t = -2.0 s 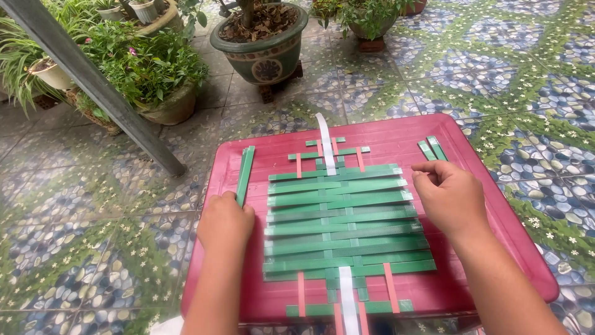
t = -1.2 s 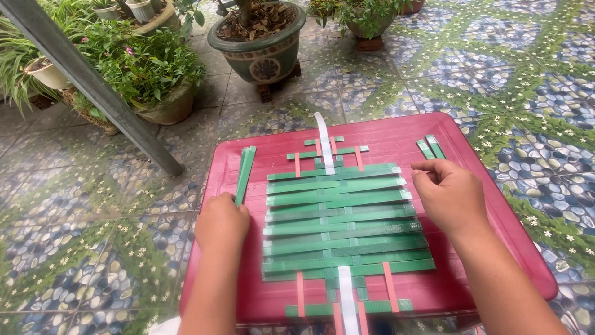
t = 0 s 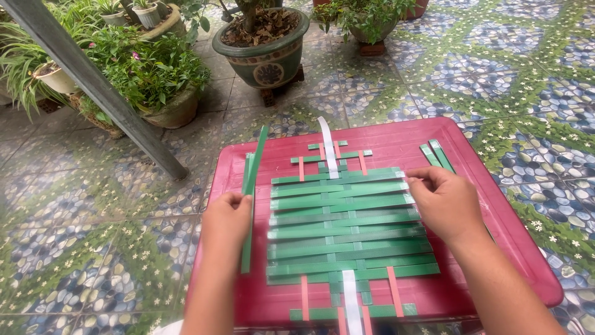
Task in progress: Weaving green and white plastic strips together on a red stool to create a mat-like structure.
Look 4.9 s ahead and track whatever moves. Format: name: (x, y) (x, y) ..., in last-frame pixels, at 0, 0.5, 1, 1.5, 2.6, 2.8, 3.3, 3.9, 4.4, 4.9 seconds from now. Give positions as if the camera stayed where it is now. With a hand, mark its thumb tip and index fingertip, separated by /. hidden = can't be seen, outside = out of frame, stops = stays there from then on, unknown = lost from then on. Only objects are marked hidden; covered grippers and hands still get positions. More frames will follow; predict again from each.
long green plastic strip: (249, 197) (370, 210) (495, 280) (461, 281) (458, 260) (457, 262) (446, 268) (428, 266) stops
left hand: (248, 198)/(248, 203) (370, 227)/(366, 235) (397, 255)/(396, 243) (387, 267)/(385, 249) (414, 261)/(410, 249) (416, 264)/(410, 249) (417, 264)/(406, 253) (417, 263)/(406, 253) (421, 271)/(409, 248) (424, 281)/(408, 254)
right hand: (415, 185)/(408, 177) (366, 201)/(356, 206) (492, 265)/(469, 252) (463, 271)/(449, 272) (453, 239)/(444, 246) (452, 239)/(442, 249) (445, 249)/(444, 246) (436, 252)/(436, 240) (440, 251)/(425, 239) (433, 253)/(423, 235)

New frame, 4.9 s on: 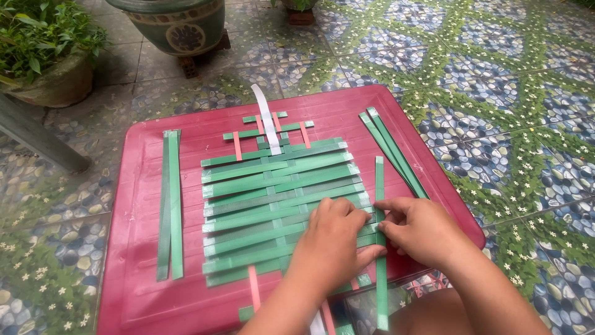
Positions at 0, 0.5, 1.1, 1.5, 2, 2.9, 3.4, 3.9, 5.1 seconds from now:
left hand: (380, 254)/(362, 229) (380, 255)/(364, 230) (380, 255)/(360, 227) (380, 256)/(363, 229) (378, 256)/(369, 227) (379, 247)/(367, 224) (375, 241)/(365, 218) (374, 238)/(365, 216) (370, 238)/(360, 214)

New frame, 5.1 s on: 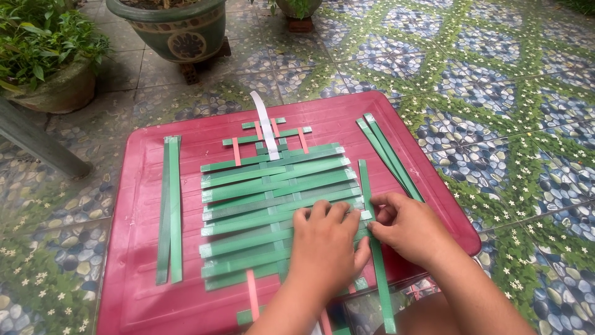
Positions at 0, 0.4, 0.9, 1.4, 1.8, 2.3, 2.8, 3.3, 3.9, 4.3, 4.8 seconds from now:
long green plastic strip: (374, 239) (375, 240) (374, 239) (372, 239) (367, 239) (368, 240) (367, 241) (367, 240) (366, 240) (367, 240) (360, 239)
left hand: (366, 240)/(357, 216) (367, 241)/(355, 221) (366, 242)/(362, 212) (367, 241)/(360, 214) (369, 244)/(361, 215) (370, 245)/(355, 213) (369, 247)/(364, 215) (368, 247)/(369, 225) (369, 247)/(370, 214) (367, 247)/(374, 217) (359, 247)/(371, 220)
right hand: (374, 225)/(371, 203) (373, 225)/(372, 203) (374, 225)/(370, 201) (372, 227)/(367, 203) (369, 228)/(369, 207) (369, 227)/(367, 201) (371, 224)/(363, 197) (380, 205)/(364, 198) (381, 199)/(363, 199) stops

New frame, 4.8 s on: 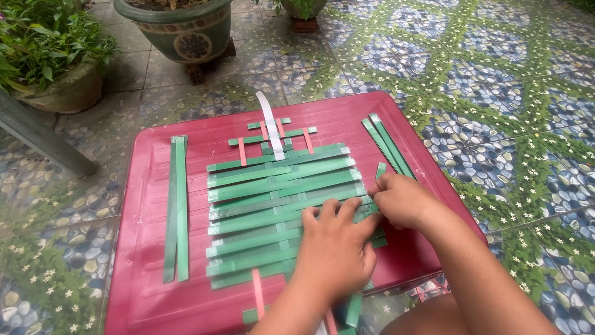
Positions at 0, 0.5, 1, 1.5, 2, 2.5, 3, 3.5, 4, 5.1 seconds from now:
left hand: (366, 246)/(378, 219) (366, 247)/(370, 207) (369, 244)/(359, 201) (375, 244)/(362, 200) (377, 242)/(363, 199) (376, 243)/(365, 200) (376, 242)/(364, 198) (376, 241)/(365, 197) (374, 241)/(364, 199) (376, 241)/(363, 202)
right hand: (388, 198)/(373, 201) (393, 207)/(378, 189) (380, 207)/(373, 187) (377, 212)/(377, 174) (380, 168)/(372, 150) (380, 165)/(367, 151) (379, 176)/(365, 173) (384, 182)/(373, 168) (373, 184)/(368, 171) (363, 184)/(366, 183)

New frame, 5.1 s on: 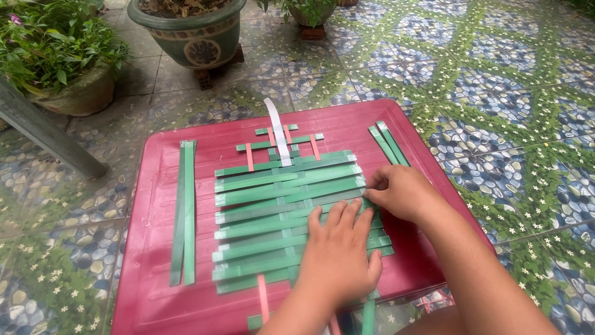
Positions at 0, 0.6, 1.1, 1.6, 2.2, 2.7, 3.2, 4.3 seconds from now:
right hand: (368, 193)/(371, 192) (367, 194)/(370, 192) (368, 193)/(371, 194) (372, 187)/(377, 193) (381, 186)/(376, 190) (384, 185)/(379, 179) (379, 189)/(373, 178) (379, 190)/(365, 171)

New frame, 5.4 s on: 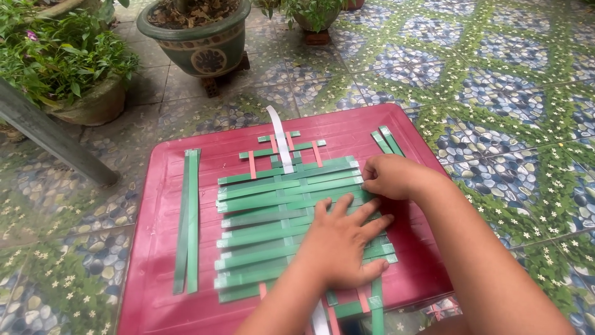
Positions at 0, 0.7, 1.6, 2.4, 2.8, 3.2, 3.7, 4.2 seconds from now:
left hand: (388, 262)/(388, 217) (388, 264)/(387, 221) (388, 265)/(375, 208) (388, 263)/(374, 211) (363, 232)/(353, 189) (355, 188)/(355, 176) (343, 186)/(353, 186) (351, 197)/(362, 184)
right hand: (371, 184)/(369, 186) (372, 180)/(374, 183) (369, 176)/(367, 170) (382, 182)/(362, 169) (374, 194)/(371, 178) (361, 242)/(364, 222) stops

